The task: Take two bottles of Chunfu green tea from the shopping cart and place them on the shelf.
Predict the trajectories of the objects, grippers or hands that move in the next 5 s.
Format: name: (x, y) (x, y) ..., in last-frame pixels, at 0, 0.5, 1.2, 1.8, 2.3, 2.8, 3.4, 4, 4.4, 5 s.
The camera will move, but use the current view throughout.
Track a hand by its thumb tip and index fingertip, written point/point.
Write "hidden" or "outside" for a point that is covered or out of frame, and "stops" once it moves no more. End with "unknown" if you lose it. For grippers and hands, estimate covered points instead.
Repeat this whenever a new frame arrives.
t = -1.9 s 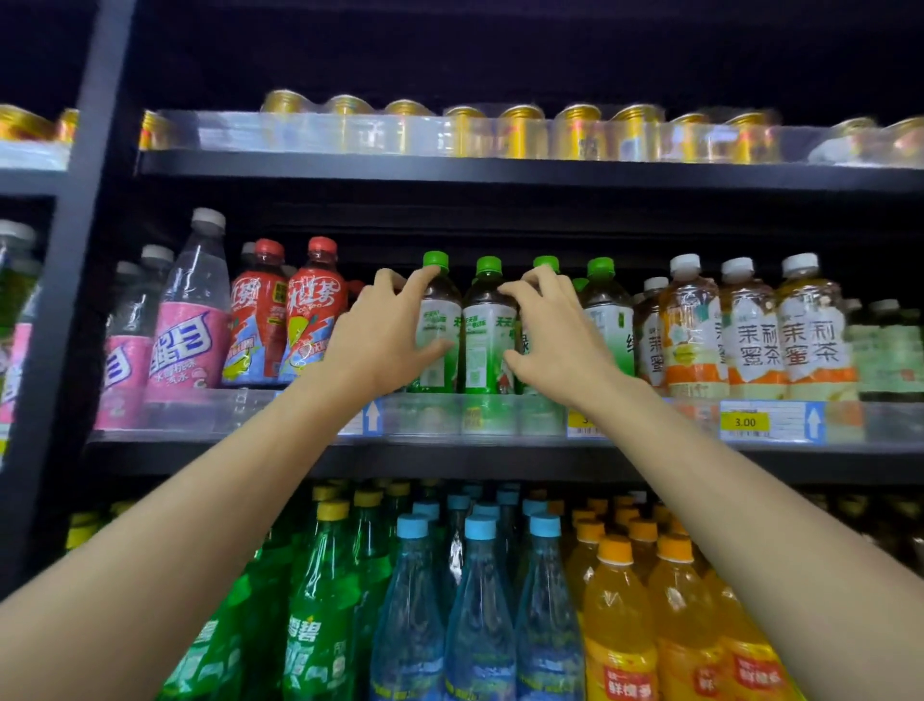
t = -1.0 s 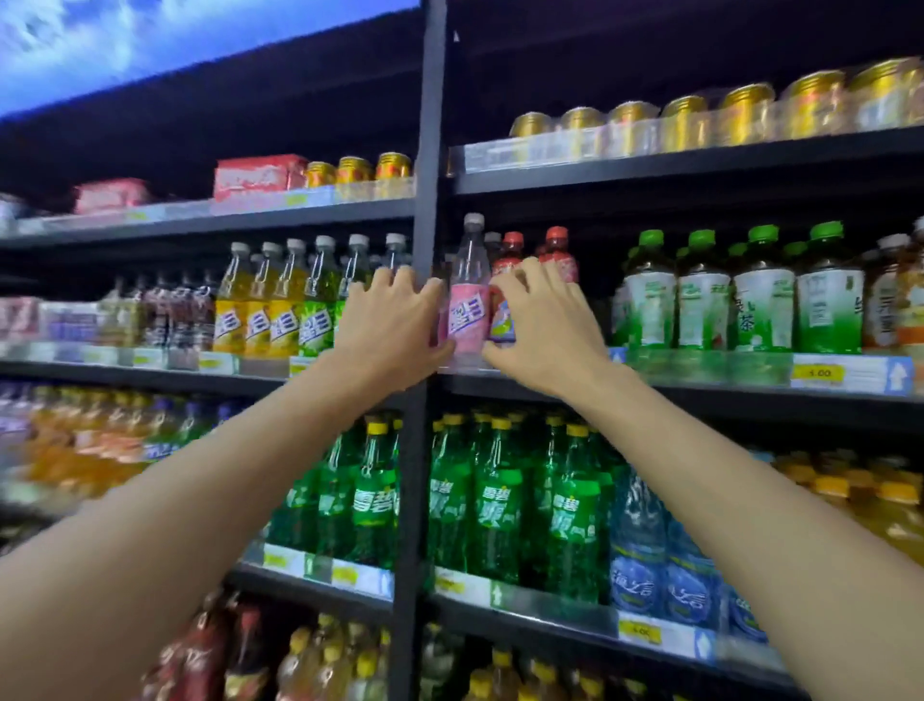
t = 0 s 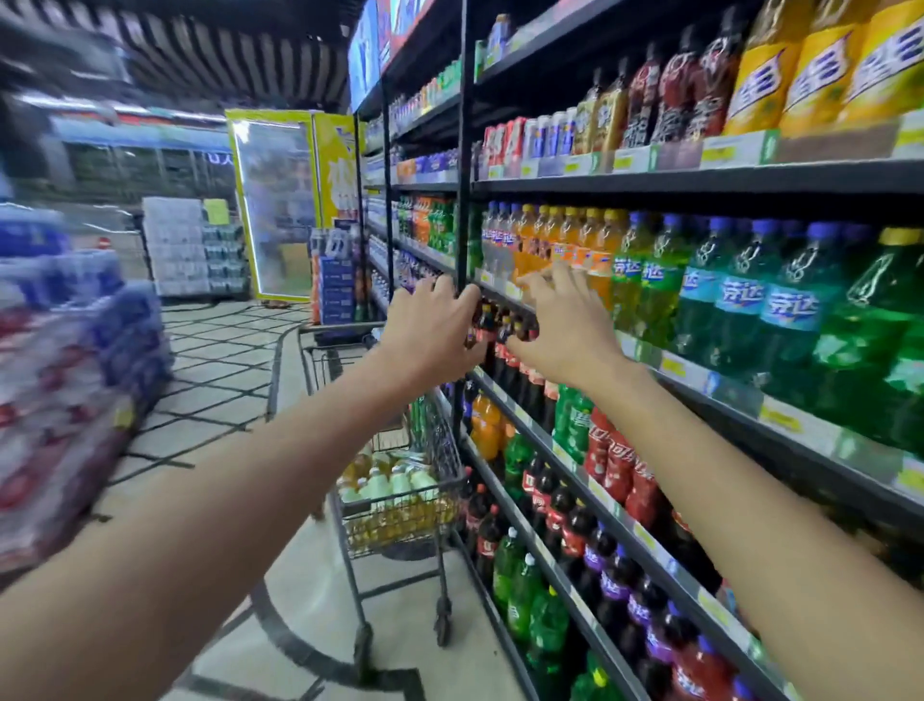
green tea bottle with white cap: hidden (383, 494) (383, 494) (383, 494) (383, 494) (383, 494) (381, 489) (379, 458) (372, 407) (360, 347)
green tea bottle with white cap: hidden (406, 492) (406, 492) (406, 492) (406, 492) (406, 492) (399, 491) (400, 461) (396, 422) (385, 366)
left hand: (490, 338)/(469, 289) (390, 392)/(374, 358) (308, 407)/(305, 383) (337, 410)/(336, 394) (363, 442)/(364, 430) (380, 476)/(366, 464) (392, 496)/(368, 483) (390, 464)/(374, 455) (381, 412)/(376, 402) (369, 350)/(376, 323)
right hand: (503, 337)/(520, 281) (408, 386)/(418, 346) (336, 411)/(353, 380) (365, 422)/(387, 405) (378, 452)/(400, 442) (387, 478)/(407, 472) (395, 499)/(413, 491) (385, 469)/(402, 467) (378, 432)/(394, 428) (373, 368)/(392, 363)

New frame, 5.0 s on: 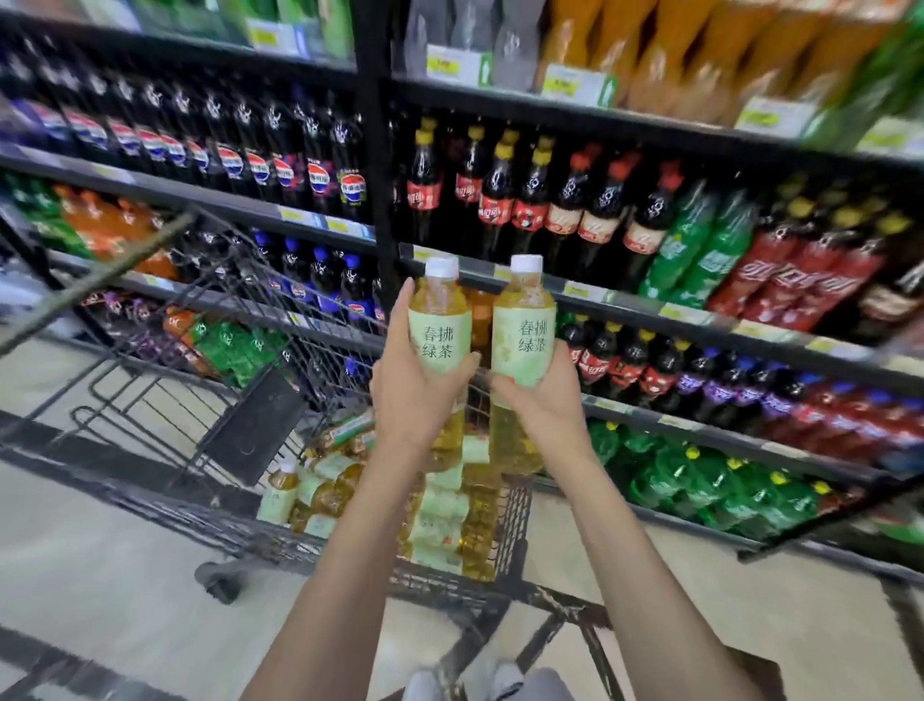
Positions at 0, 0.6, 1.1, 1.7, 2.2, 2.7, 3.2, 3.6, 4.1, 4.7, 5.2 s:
green tea bottle with white cap: (440, 361) (738, 341) outside outside outside outside hidden hidden outside outside hidden
green tea bottle with white cap: (521, 361) (893, 377) outside hidden hidden hidden hidden hidden hidden hidden hidden
left hand: (478, 356)/(411, 281) (809, 345)/(746, 268) outside unknown
right hand: (489, 381)/(520, 346) (817, 376)/outside outside unknown

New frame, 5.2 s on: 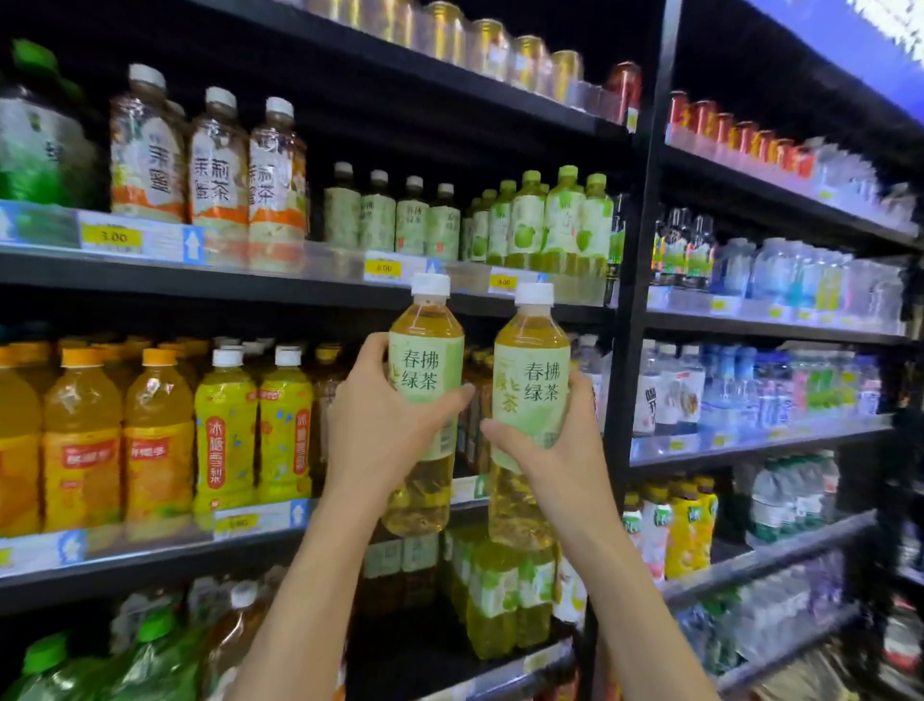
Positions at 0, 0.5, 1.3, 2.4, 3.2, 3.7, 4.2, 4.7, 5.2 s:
green tea bottle with white cap: (424, 402) (459, 335) (456, 143) (425, 203) (432, 208) (430, 214) (426, 215) (423, 217) (415, 218)
green tea bottle with white cap: (528, 413) (550, 355) (533, 155) (488, 212) (482, 215) (471, 220) (464, 220) stops
left hand: (476, 389)/(421, 356) (514, 323)/(466, 289) (503, 149)/(459, 112) (468, 211)/(409, 178) (457, 249)/(413, 205) (455, 252)/(408, 198) (446, 259)/(410, 223) (446, 262)/(406, 229) (428, 229)/(405, 184)
right hand: (482, 422)/(536, 360) (514, 364)/(558, 310) (497, 166)/(541, 134) (465, 238)/(482, 215) (467, 252)/(499, 176) (460, 263)/(492, 185) (457, 263)/(487, 187) (456, 263)/(484, 187) (467, 242)/(477, 193)

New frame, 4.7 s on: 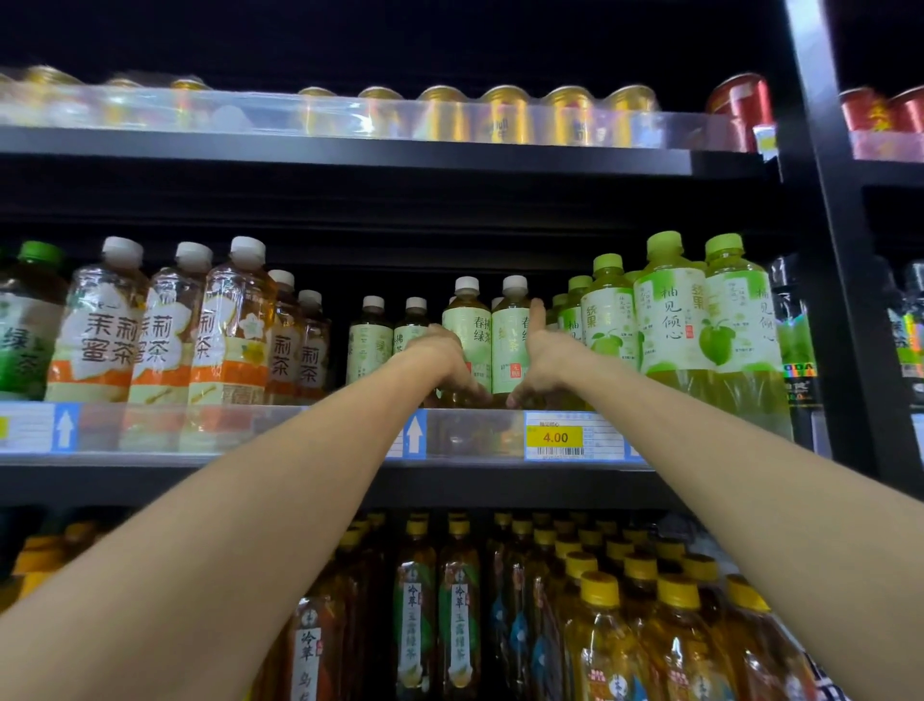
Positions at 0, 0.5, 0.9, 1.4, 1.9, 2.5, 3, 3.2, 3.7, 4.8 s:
left hand: (492, 401)/(443, 361) (452, 359)/(419, 306) (413, 365)/(393, 308) (262, 370)/(239, 303) outside unknown
right hand: (507, 400)/(539, 291) (514, 369)/(525, 300) (494, 374)/(493, 298) (373, 373)/(370, 295) outside unknown

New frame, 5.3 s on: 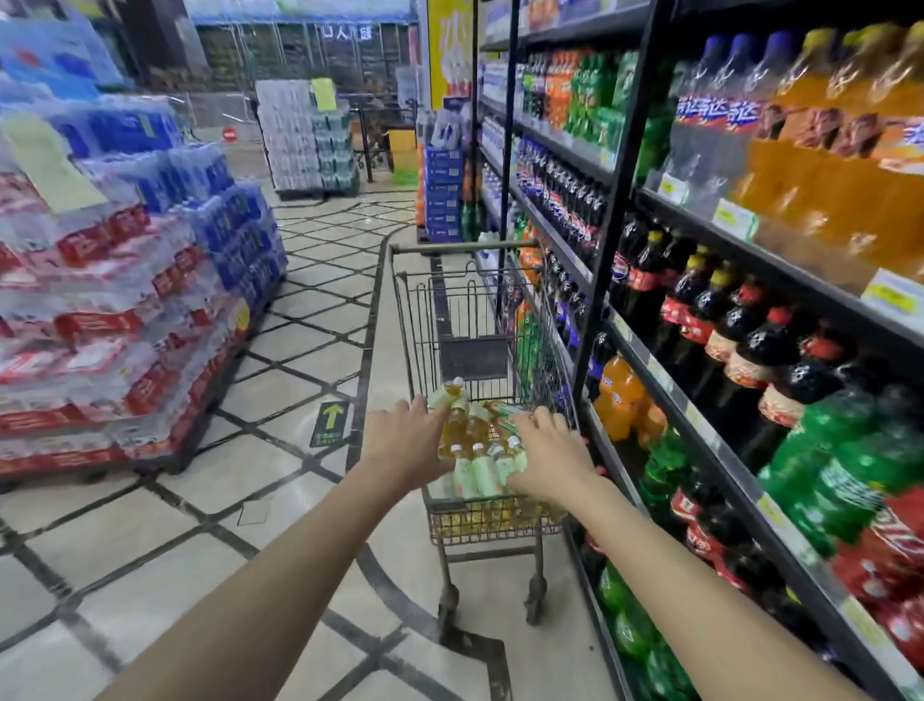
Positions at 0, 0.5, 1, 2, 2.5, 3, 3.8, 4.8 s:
green tea bottle with white cap: hidden (485, 488) (485, 488) (485, 488) (485, 488) (485, 488) (491, 483) (495, 397)
green tea bottle with white cap: hidden (528, 477) (528, 477) (528, 477) (535, 476) (527, 473) (518, 479) (510, 404)
left hand: (461, 454)/(446, 405) (436, 393)/(441, 358) (454, 383)/(467, 355) (481, 430)/(504, 419) (475, 466)/(498, 450) (483, 465)/(485, 454) (501, 465)/(483, 453) (505, 378)/(506, 380)
right hand: (509, 476)/(512, 409) (473, 405)/(498, 372) (489, 403)/(511, 375) (516, 464)/(543, 455) (523, 480)/(547, 470) (509, 469)/(533, 481) (499, 471)/(525, 488) (494, 396)/(522, 402)

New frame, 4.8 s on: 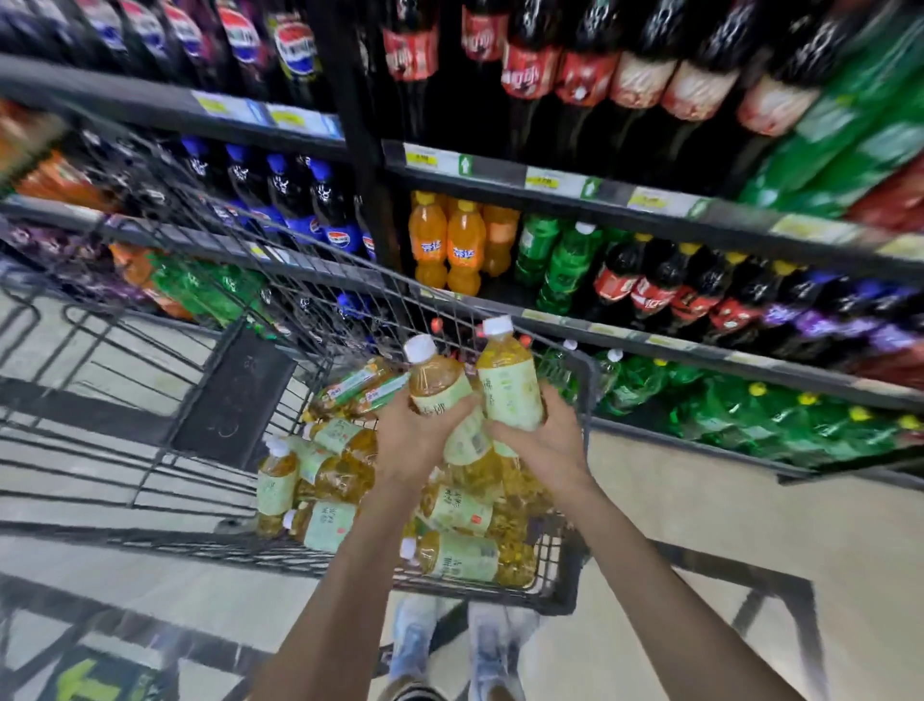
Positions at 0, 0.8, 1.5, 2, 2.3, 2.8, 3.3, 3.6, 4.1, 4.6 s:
green tea bottle with white cap: (453, 419) (504, 366) outside hidden hidden hidden hidden hidden hidden hidden
green tea bottle with white cap: (514, 408) (694, 440) hidden hidden hidden hidden hidden hidden hidden hidden
left hand: (484, 392)/(445, 386) (580, 400)/(518, 331) unknown
right hand: (484, 426)/(512, 385) (606, 422)/(704, 392) unknown

